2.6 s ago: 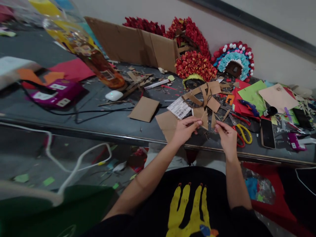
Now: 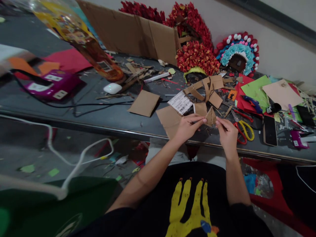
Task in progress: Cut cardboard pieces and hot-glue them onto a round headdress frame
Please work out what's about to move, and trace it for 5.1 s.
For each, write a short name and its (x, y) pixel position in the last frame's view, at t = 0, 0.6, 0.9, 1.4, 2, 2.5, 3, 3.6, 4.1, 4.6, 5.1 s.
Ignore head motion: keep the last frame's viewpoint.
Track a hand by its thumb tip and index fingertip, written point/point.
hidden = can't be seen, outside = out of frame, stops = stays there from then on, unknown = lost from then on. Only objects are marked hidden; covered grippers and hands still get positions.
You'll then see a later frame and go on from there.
small cardboard triangle: (209, 117) (210, 117) (210, 118) (209, 118) (210, 119) (212, 123) stops
small cardboard triangle: (213, 117) (214, 117) (214, 117) (214, 117) (215, 117) (216, 123) (216, 122) (216, 121) (217, 124) (217, 125) (215, 124)
right hand: (218, 122)/(214, 118) (218, 122)/(214, 118) (219, 122)/(215, 118) (218, 123)/(214, 118) (218, 122)/(216, 119) (219, 121)/(217, 122) (219, 122)/(217, 121) (218, 126)/(216, 123) (224, 129)/(225, 122) (222, 132)/(220, 130) (218, 123)/(216, 121)

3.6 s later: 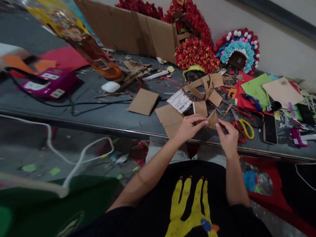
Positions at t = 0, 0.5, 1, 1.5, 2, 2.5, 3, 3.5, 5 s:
left hand: (208, 122)/(208, 122) (205, 122)/(208, 122) (205, 124)/(209, 124) (207, 124)/(210, 117) (208, 124)/(213, 119) (207, 125)/(214, 119) (202, 120)/(206, 121) (202, 120)/(207, 122) (204, 121)/(208, 122)
right hand: (217, 125)/(216, 121) (223, 128)/(224, 121) (222, 131)/(219, 128) (218, 121)/(215, 119) (217, 120)/(215, 120) (217, 121)/(215, 121) (216, 130)/(215, 128) (219, 128)/(215, 125) (219, 127)/(221, 120)

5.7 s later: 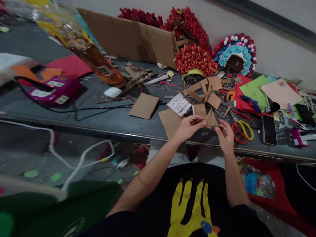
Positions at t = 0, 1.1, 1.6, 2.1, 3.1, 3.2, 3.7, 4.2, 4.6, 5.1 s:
round cardboard headdress frame with tabs: (198, 96) (199, 92) (204, 95) stops
larger rectangular cardboard sheet: (170, 122) (178, 130) (173, 125) stops
left hand: (208, 123)/(205, 121) (185, 108)/(183, 108) (193, 114)/(190, 112) (195, 114)/(191, 113) stops
right hand: (216, 128)/(218, 121) (205, 135)/(214, 132) (207, 131)/(217, 130) (208, 128)/(218, 128) stops

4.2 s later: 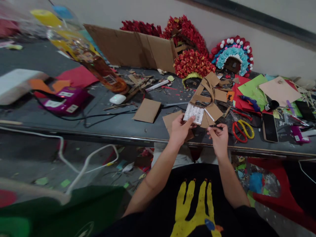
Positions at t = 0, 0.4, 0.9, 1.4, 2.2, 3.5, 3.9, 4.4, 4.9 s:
right hand: (210, 127)/(218, 127) (209, 127)/(218, 126) (209, 127)/(218, 126) (210, 127)/(218, 126) (213, 128)/(217, 128) (211, 129)/(213, 130) stops

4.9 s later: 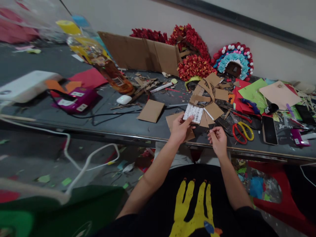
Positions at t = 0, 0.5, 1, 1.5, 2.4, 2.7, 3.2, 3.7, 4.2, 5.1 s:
round cardboard headdress frame with tabs: (205, 97) (206, 89) (204, 90) (204, 97) (199, 86) (202, 86) (205, 88) (200, 87) (170, 83) (171, 89)
blue hot glue gun: (251, 105) (251, 105) (251, 105) (251, 105) (260, 95) (252, 110) (232, 116) (231, 116) (241, 113) (241, 114)
small cardboard triangle: (209, 120) (209, 120) (209, 120) (209, 120) (209, 120) (209, 120) (209, 120) (209, 120) (209, 120) (202, 123)
left hand: (195, 116)/(193, 115) (190, 108)/(190, 109) (187, 110)/(188, 110) (195, 117)/(192, 115) (190, 112)/(189, 113) (195, 112)/(194, 114) (201, 115)/(200, 117) (195, 113)/(193, 113) (171, 112)/(167, 112) (175, 118)/(173, 112)
right hand: (210, 130)/(213, 131) (220, 126)/(222, 128) (221, 123)/(223, 123) (246, 127)/(247, 127) (258, 99)/(262, 99) (240, 116)/(253, 113) (223, 120)/(232, 118) (224, 122)/(231, 120) (240, 118)/(246, 115) (203, 131)/(201, 126)

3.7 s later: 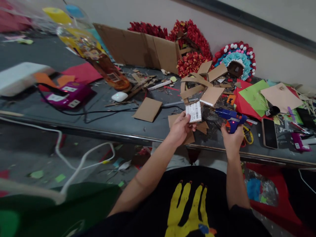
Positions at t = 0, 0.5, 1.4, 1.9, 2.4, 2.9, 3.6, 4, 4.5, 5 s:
round cardboard headdress frame with tabs: (200, 86) (169, 82) (170, 88) (172, 92) stops
blue hot glue gun: (232, 118) (242, 115) stops
left hand: (193, 114)/(192, 114) (168, 111)/(164, 112) (172, 118)/(171, 112) (198, 129)/(201, 130) (199, 130)/(199, 130) (199, 128)/(198, 124) (197, 120)/(199, 115) (203, 133)/(205, 130) (201, 136)/(203, 132) (200, 136)/(201, 134)
right hand: (224, 124)/(231, 122) (241, 120)/(247, 117) (202, 132)/(200, 127) (202, 129)/(200, 127) (203, 129)/(201, 127) (204, 130)/(202, 121) (210, 122)/(208, 123) (210, 130)/(206, 126) (208, 131)/(202, 127) (208, 134)/(202, 128)

